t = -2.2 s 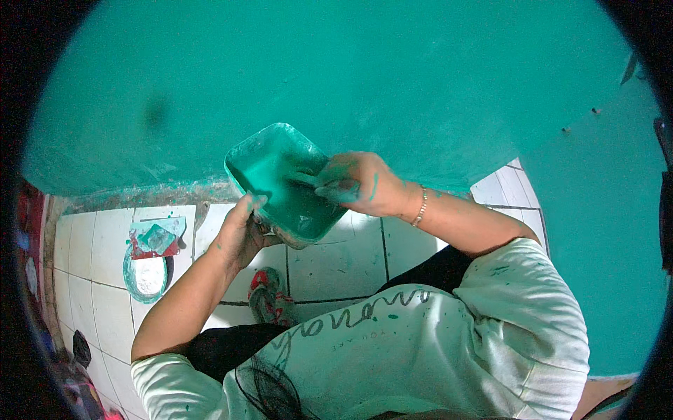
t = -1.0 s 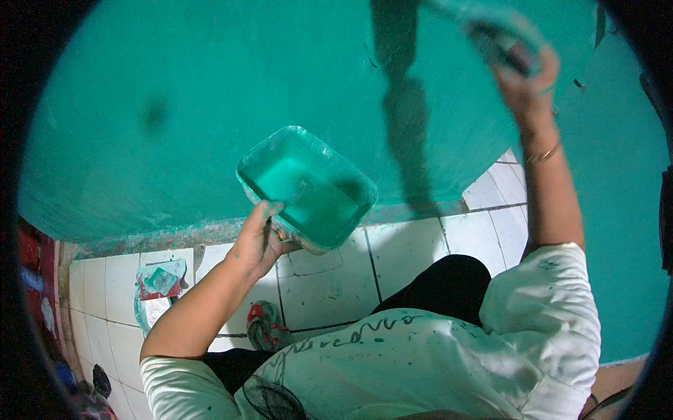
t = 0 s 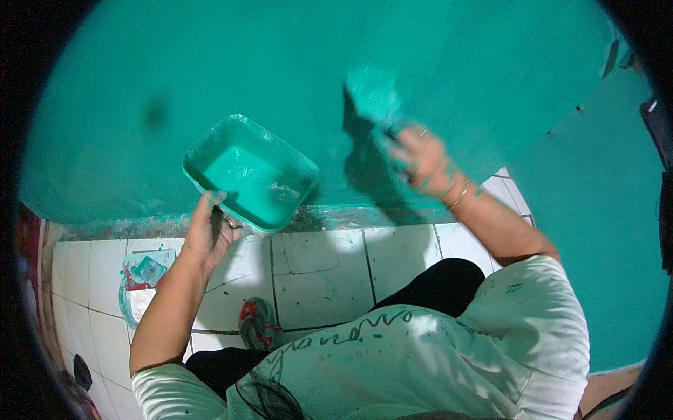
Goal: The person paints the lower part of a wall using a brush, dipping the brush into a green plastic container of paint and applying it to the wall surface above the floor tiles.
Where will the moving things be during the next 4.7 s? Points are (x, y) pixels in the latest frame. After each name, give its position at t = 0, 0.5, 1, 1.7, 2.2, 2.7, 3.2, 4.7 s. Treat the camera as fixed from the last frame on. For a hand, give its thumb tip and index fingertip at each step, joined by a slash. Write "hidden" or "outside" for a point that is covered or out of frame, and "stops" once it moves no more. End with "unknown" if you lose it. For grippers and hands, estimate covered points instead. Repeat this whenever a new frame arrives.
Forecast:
green plastic paint container: (250, 174) (234, 172) (231, 170) (219, 166) (209, 165) (161, 168) (141, 190) (247, 199)
paint-covered paintbrush: (383, 111) (409, 36) (345, 108) (317, 148) (305, 160) (294, 171) (296, 135) (411, 162)
left hand: (219, 189)/(236, 189) (199, 189)/(218, 186) (197, 185)/(214, 185) (190, 184)/(206, 180) (174, 185)/(192, 183) (131, 195)/(149, 187) (113, 212)/(129, 203) (208, 224)/(218, 207)
right hand: (401, 162)/(387, 142) (422, 59)/(412, 42) (372, 113)/(353, 96) (339, 184)/(326, 170) outside (311, 195)/(300, 187) (310, 154)/(295, 137) (432, 176)/(424, 161)

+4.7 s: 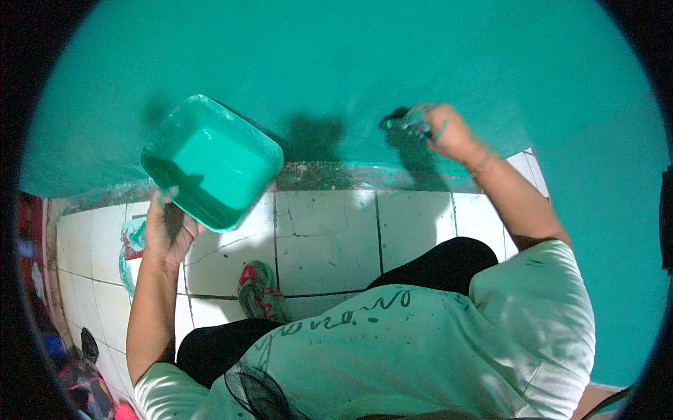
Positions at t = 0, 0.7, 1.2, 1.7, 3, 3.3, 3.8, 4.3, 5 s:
green plastic paint container: (212, 163) (215, 160) (196, 159) (172, 161) (121, 151) (130, 147) (126, 153) (135, 155) (138, 149)
paint-covered paintbrush: (406, 122) (395, 120) (417, 10) (343, 143) (302, 139) hidden (298, 119) hidden hidden
left hand: (169, 188)/(188, 173) (169, 178)/(194, 166) (133, 179)/(175, 175) (121, 189)/(160, 180) (81, 192)/(117, 175) (100, 185)/(129, 172) (96, 199)/(126, 176) (102, 200)/(133, 181) (102, 193)/(136, 173)
right hand: (431, 138)/(421, 121) (418, 164)/(403, 148) (436, 41)/(424, 13) (358, 171)/(345, 166) (323, 146)/(308, 137) unknown

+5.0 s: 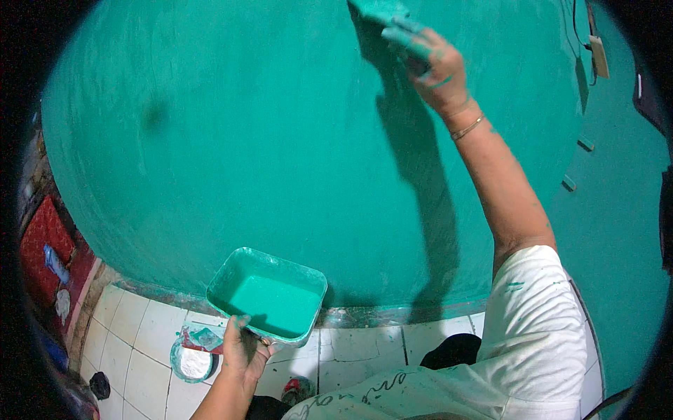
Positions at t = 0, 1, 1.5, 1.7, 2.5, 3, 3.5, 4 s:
green plastic paint container: (267, 296) (261, 300) (263, 300) (269, 297) (269, 299) (311, 310) (329, 311) (338, 302)
paint-covered paintbrush: (395, 23) (321, 125) (323, 138) (317, 34) (409, 129) (371, 279) (375, 273) (356, 284)
left hand: (243, 315)/(257, 307) (241, 321)/(253, 309) (242, 320)/(255, 310) (245, 318)/(257, 306) (245, 317)/(258, 305) (289, 327)/(296, 318) (310, 324)/(317, 322) (323, 322)/(327, 315)
right hand: (404, 61)/(388, 38) (346, 159)/(333, 150) (342, 145)/(326, 134) (325, 60)/(315, 47) (416, 146)/(411, 132) (390, 303)/(385, 287) (391, 294)/(386, 271) (369, 293)/(365, 277)

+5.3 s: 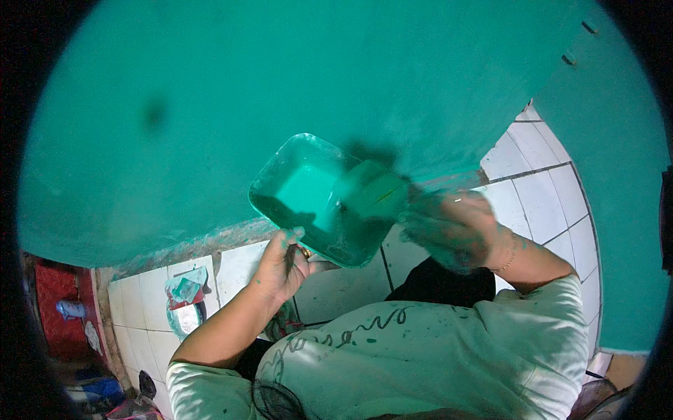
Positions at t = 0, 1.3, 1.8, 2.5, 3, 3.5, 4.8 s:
green plastic paint container: (320, 201) (324, 202) (322, 202) (321, 201) (321, 198) (214, 203) (199, 218)
paint-covered paintbrush: (393, 199) (507, 27) (488, 12) (401, 153) outside (372, 162) (371, 199)
left hand: (297, 229)/(313, 215) (302, 227)/(314, 215) (302, 228)/(311, 213) (300, 228)/(310, 215) (298, 228)/(307, 215) (186, 238)/(207, 225) (174, 245)/(197, 237)
right hand: (433, 240)/(420, 222) (514, 71)/(514, 49) (501, 35)/(499, 14) (421, 160)/(405, 142) outside (394, 169)/(379, 156) (384, 211)/(373, 202)

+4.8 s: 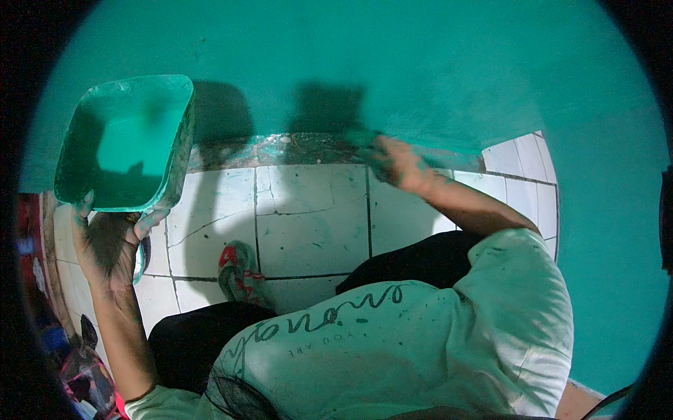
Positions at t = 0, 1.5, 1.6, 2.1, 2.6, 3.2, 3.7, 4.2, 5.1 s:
green plastic paint container: (126, 144) (83, 190) (81, 191) (79, 192) (78, 193) (61, 221) (54, 219) (63, 210) (98, 163)
paint-covered paintbrush: (366, 147) (328, 140) (323, 134) (328, 128) (367, 14) outside (283, 139) outside (480, 21)
left hand: (85, 192)/(122, 172) (56, 243)/(83, 212) (55, 245)/(81, 212) (54, 244)/(78, 211) (54, 247)/(82, 212) (45, 273)/(73, 232) (38, 278)/(57, 235) (45, 266)/(67, 225) (66, 214)/(104, 185)
right hand: (377, 166)/(368, 152) (341, 150)/(335, 142) (335, 147)/(323, 139) (350, 139)/(333, 123) (381, 78)/(381, 44) (317, 23)/outside (299, 163)/(292, 153) (399, 1)/outside (472, 87)/(475, 52)

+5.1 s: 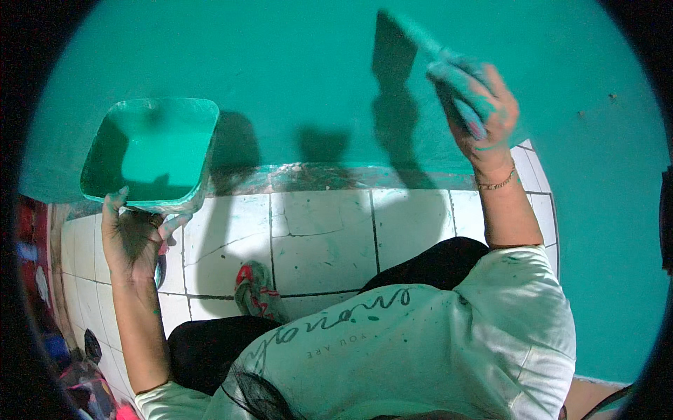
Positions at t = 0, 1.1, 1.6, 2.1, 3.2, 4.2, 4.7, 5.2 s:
green plastic paint container: (150, 154) (291, 175) (374, 177) (413, 193) (441, 192) stops
paint-covered paintbrush: (437, 57) (462, 129) (391, 174) (446, 186) (466, 203) (496, 166) (554, 150) (528, 154)
left hand: (115, 186)/(150, 178) (242, 194)/(258, 183) (352, 192)/(358, 191) (406, 198)/(408, 202) (422, 226)/(418, 228) (329, 254)/(312, 224) (329, 259)/(311, 227) (329, 260)/(311, 227)
right hand: (440, 101)/(436, 77) (453, 166)/(458, 136) (402, 184)/(397, 171) (447, 194)/(450, 177) (476, 200)/(473, 205) (511, 166)/(504, 162) (563, 161)/(558, 155) (544, 160)/(537, 155)

